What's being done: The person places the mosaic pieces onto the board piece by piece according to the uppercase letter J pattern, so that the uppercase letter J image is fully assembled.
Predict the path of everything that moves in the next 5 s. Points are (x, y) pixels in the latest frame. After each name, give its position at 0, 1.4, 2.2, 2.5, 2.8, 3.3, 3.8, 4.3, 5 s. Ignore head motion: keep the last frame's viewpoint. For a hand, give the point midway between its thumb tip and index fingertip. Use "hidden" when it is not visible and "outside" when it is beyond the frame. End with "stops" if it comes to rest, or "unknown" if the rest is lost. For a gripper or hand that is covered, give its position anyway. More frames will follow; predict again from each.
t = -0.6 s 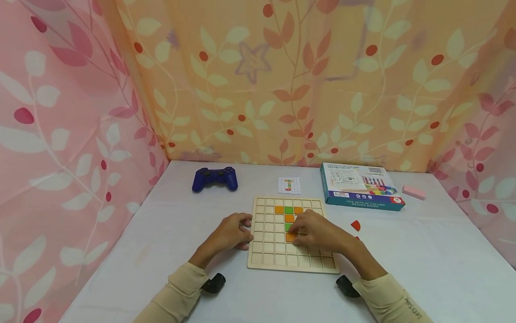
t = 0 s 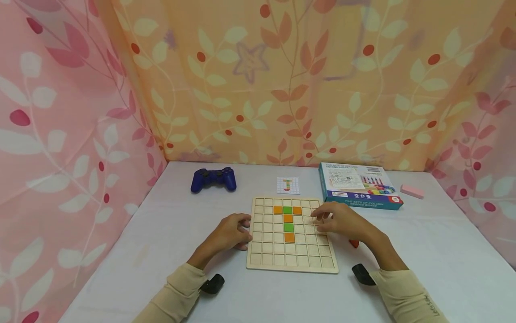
red quarter-circle mosaic piece: hidden (355, 224) (345, 223) (333, 224) (319, 230) (301, 242) (291, 247) stops
right hand: (313, 225) (352, 229) (342, 227) (329, 227) (315, 233) (296, 246) (286, 250) (287, 248) (292, 241)

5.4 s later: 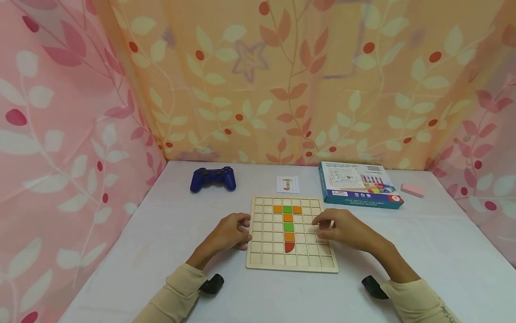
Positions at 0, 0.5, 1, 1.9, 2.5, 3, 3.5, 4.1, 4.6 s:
red quarter-circle mosaic piece: hidden hidden (358, 242) (358, 244) (334, 240) (309, 238) (290, 241) (279, 245) (278, 245)
right hand: (315, 233) (341, 239) (355, 244) (357, 249) (331, 244) (307, 242) (287, 245) (275, 250) (274, 250)

